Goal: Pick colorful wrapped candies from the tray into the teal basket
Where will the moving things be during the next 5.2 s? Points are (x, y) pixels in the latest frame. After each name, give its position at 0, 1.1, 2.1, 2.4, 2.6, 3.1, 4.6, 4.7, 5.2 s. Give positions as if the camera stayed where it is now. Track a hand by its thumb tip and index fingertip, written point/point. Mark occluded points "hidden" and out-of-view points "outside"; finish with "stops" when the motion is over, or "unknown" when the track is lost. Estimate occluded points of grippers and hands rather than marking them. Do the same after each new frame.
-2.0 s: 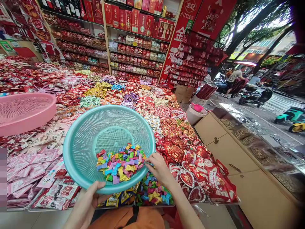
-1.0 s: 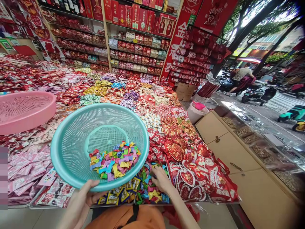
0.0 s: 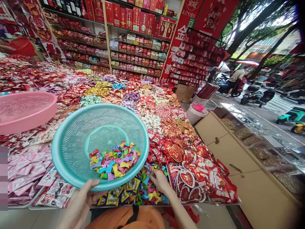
teal plastic basket: (101, 146) (112, 149) (102, 148) (102, 147) (103, 147) (102, 147) stops
left hand: (100, 178)/(99, 179) (108, 182)/(104, 184) (100, 181)/(98, 182) (100, 180)/(99, 181) (101, 180)/(100, 180) (101, 180)/(99, 180) (100, 180)/(97, 182) (100, 181)/(97, 183) (100, 180)/(98, 181)
right hand: (152, 176)/(152, 179) (144, 154)/(143, 158) (143, 175)/(147, 175) (144, 175)/(147, 176) (144, 176)/(147, 177) (145, 176)/(147, 178) (151, 178)/(149, 172) stops

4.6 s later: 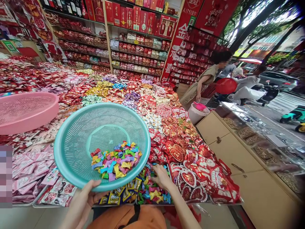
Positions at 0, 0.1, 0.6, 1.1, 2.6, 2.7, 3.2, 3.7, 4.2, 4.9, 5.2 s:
small wrapped candy: hidden hidden hidden hidden hidden hidden hidden hidden hidden (148, 158) (138, 155)
right hand: (152, 177)/(151, 171) (151, 178)/(150, 171) (150, 178)/(150, 171) (147, 178)/(150, 174) (140, 153)/(140, 152) (148, 153)/(148, 153) (146, 170)/(145, 169) (144, 174)/(145, 171) (146, 173)/(146, 176) (150, 157)/(150, 161) (140, 152)/(141, 156)

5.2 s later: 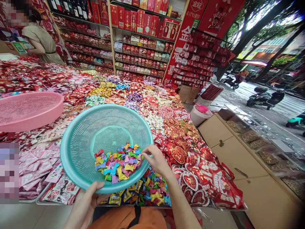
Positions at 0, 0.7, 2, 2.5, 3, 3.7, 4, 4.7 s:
teal plastic basket: (107, 148) (101, 143) hidden (113, 143) (99, 143) (98, 144) (100, 144) (114, 147)
right hand: (142, 153)/(142, 157) (157, 175)/(154, 174) (151, 143)/(151, 147) (138, 140)/(138, 142) (158, 166)/(157, 168) (156, 168)/(155, 171) (159, 166)/(158, 171) (137, 149)/(137, 153)

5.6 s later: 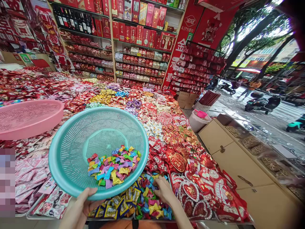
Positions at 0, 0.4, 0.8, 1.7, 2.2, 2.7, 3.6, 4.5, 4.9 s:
teal plastic basket: (99, 152) (99, 152) (101, 153) (111, 155) (100, 152) (101, 153) (102, 153) (106, 154) (102, 153)
small wrapped candy: hidden hidden (156, 177) (130, 159) hidden hidden hidden hidden hidden
left hand: (98, 187)/(96, 187) (98, 187)/(95, 187) (99, 188)/(97, 188) (106, 190)/(103, 190) (99, 186)/(97, 188) (99, 189)/(97, 189) (101, 188)/(99, 186) (102, 189)/(100, 189) (100, 189)/(97, 188)
right hand: (158, 190)/(154, 186) (156, 186)/(153, 187) (160, 177)/(158, 179) (132, 160)/(131, 160) (161, 183)/(158, 182) (157, 183)/(156, 182) (159, 161)/(160, 165) (155, 155)/(153, 155) (160, 182)/(158, 183)

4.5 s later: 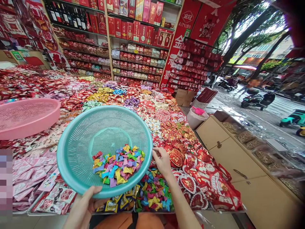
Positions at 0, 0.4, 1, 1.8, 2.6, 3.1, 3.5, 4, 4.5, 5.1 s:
right hand: (153, 151)/(152, 151) (159, 177)/(157, 178) (161, 182)/(158, 182) (162, 181)/(160, 183) (144, 146)/(142, 148) (160, 163)/(158, 164) (161, 179)/(161, 181) (161, 176)/(160, 179) (160, 177)/(160, 181) (161, 157)/(162, 162)

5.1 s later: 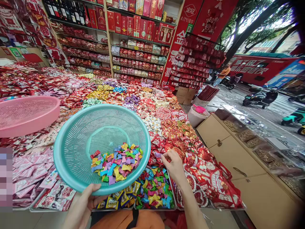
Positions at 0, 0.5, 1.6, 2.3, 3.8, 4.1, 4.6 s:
teal plastic basket: (102, 149) (110, 150) (100, 148) (102, 149) (103, 148) (102, 148) (105, 148)
purple wrapped candy: (158, 155) (138, 151) hidden hidden hidden hidden hidden
right hand: (161, 155)/(163, 160) (139, 149)/(139, 152) (164, 183)/(161, 180) (166, 173)/(166, 175) (158, 178)/(155, 178) (159, 180)/(156, 181) (164, 173)/(163, 177)

